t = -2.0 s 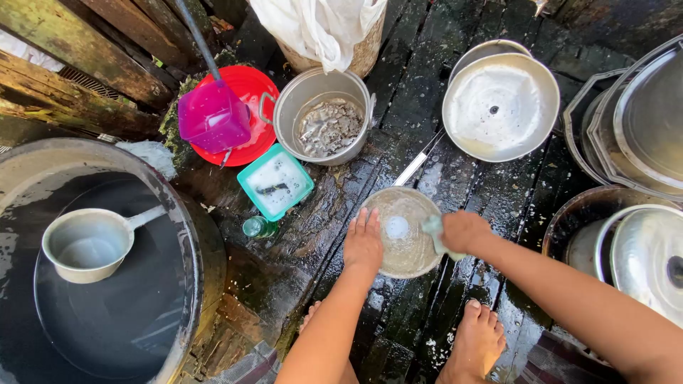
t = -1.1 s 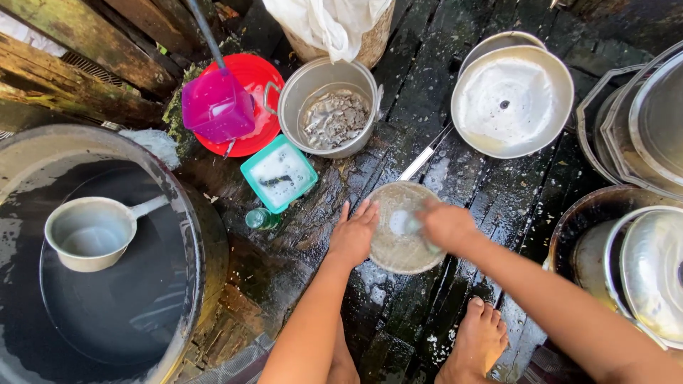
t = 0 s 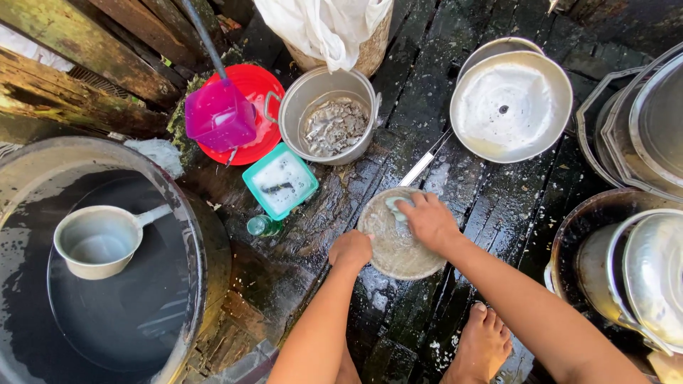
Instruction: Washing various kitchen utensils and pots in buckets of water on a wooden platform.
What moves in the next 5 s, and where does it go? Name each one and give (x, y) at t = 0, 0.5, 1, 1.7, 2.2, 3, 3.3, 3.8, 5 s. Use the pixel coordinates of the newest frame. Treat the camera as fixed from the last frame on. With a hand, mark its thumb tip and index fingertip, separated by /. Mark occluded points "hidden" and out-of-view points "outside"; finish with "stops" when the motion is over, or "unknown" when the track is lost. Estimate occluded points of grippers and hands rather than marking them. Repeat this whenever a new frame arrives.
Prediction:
pale green scouring pad: (399, 208) (415, 207) (415, 212) (425, 181) (398, 218) stops
right hand: (411, 223)/(396, 204) (427, 223)/(415, 209) (429, 224)/(418, 212) (420, 193)/(426, 174) (405, 248)/(395, 202) (404, 217)/(402, 208) (400, 214)/(401, 212) (449, 173)/(459, 175) (405, 221)/(399, 207)

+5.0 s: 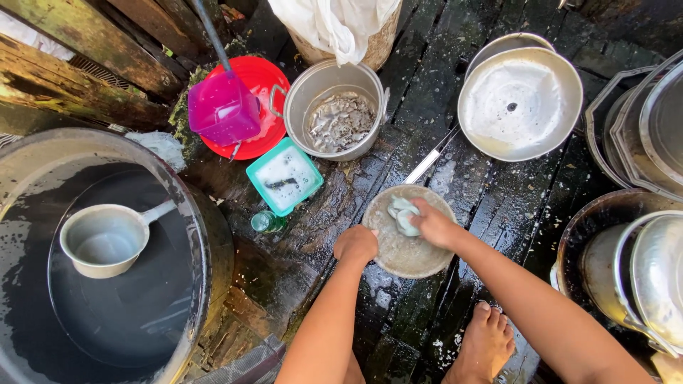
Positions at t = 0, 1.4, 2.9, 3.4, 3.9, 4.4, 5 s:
pale green scouring pad: (404, 215) (388, 237) (395, 226) (399, 220) (402, 219) (402, 215) (395, 220)
right hand: (409, 217)/(403, 202) (401, 250)/(397, 236) (399, 241)/(402, 228) (397, 236)/(387, 215) (421, 237)/(393, 221) (409, 238)/(401, 222) (404, 242)/(392, 225)

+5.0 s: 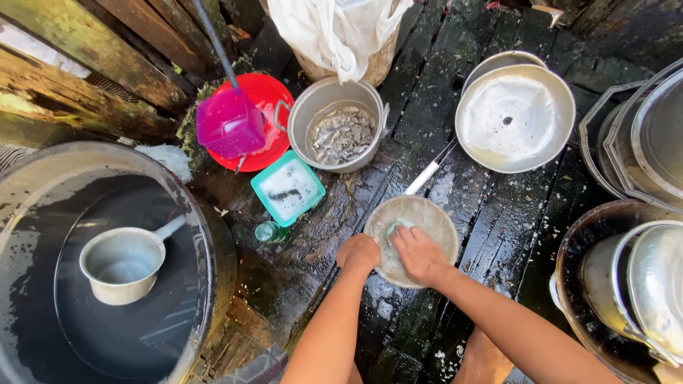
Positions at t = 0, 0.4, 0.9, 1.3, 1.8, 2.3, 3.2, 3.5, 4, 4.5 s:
pale green scouring pad: (397, 229) (396, 236) (403, 221) (395, 212) (377, 204) (399, 222) (398, 238) (412, 215) (404, 228) (405, 225)
right hand: (406, 251)/(394, 234) (405, 251)/(396, 239) (407, 245)/(398, 230) (417, 229)/(404, 206) (388, 219)/(379, 204) (413, 238)/(405, 232) (399, 258)/(395, 246) (420, 236)/(412, 220) (408, 247)/(397, 238) (406, 245)/(398, 237)

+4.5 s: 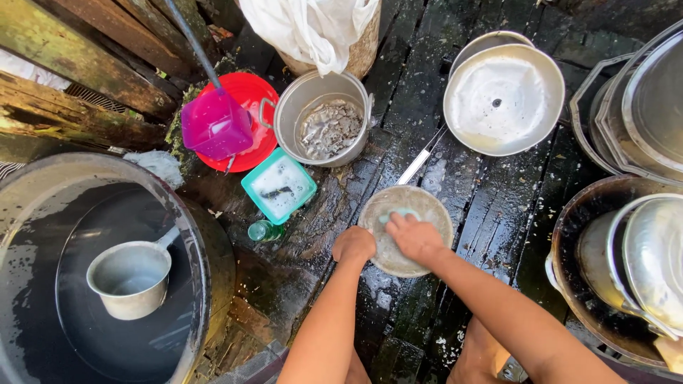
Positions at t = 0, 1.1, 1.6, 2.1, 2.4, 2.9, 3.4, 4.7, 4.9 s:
small round metal plate: (406, 230) (407, 231) (402, 208) (417, 237) (413, 237) (415, 240) (413, 240) (403, 229) (405, 246)
pale green scouring pad: (399, 217) (397, 237) (400, 216) (437, 200) (440, 197) (448, 198) (450, 190) (286, 176) (288, 179)
left hand: (369, 231)/(359, 242) (370, 230)/(361, 240) (365, 202)/(356, 198) (381, 207)/(387, 212) (383, 206)/(379, 202) (392, 224)/(383, 205) (393, 227)/(379, 211) (398, 239)/(386, 210) (393, 240)/(387, 219)
right hand: (400, 237)/(393, 229) (412, 281)/(389, 249) (418, 240)/(401, 225) (431, 222)/(422, 209) (427, 210)/(427, 199) (442, 197)/(447, 199) (447, 191)/(451, 186) (291, 187)/(284, 182) (293, 188)/(284, 176)

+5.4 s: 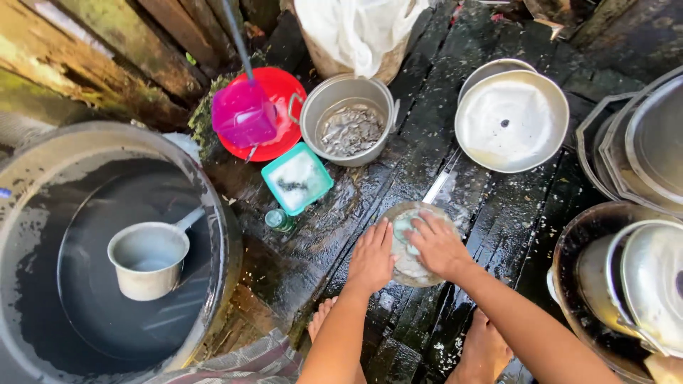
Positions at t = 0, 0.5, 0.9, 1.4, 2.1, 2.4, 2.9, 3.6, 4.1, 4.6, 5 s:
pale green scouring pad: (409, 229) (408, 218) (389, 218) (413, 260) (427, 257) (440, 258) (447, 278) (443, 247) (424, 221) (417, 212) (425, 207)
left hand: (395, 257)/(388, 224) (397, 257)/(374, 223) (374, 249)/(375, 222) (394, 244)/(399, 224) (393, 257)/(400, 229) (397, 258)/(398, 235) (395, 260)/(395, 240) (394, 264)/(388, 228) (390, 260)/(387, 231) (383, 250)/(385, 233) (383, 253)/(384, 232)
right hand: (413, 250)/(407, 228) (402, 226)/(402, 214) (402, 231)/(393, 222) (440, 279)/(426, 278) (438, 277)/(425, 264) (445, 281)/(439, 263) (461, 283)/(452, 279) (449, 258)/(445, 241) (427, 237)/(428, 220) (407, 230)/(415, 214) (428, 218)/(423, 200)

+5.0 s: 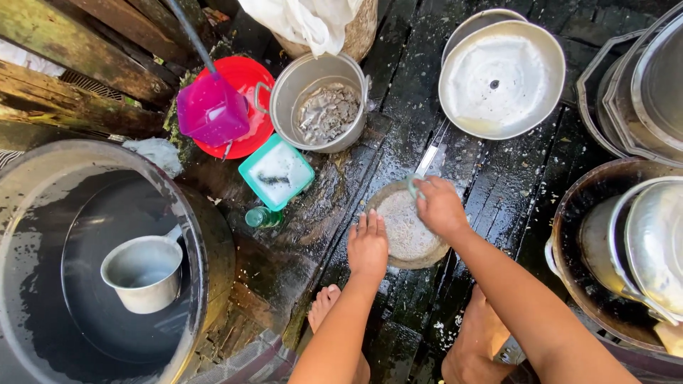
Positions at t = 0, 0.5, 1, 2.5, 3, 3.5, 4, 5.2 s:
pale green scouring pad: (415, 188) (451, 202) (456, 240) (427, 234) (417, 229) (415, 193) (417, 252) (449, 207)
right hand: (419, 199)/(412, 180) (439, 213)/(451, 210) (425, 256)/(452, 243) (430, 247)/(425, 239) (408, 247)/(409, 237) (417, 208)/(420, 203) (418, 274)/(418, 265) (448, 201)/(462, 202)

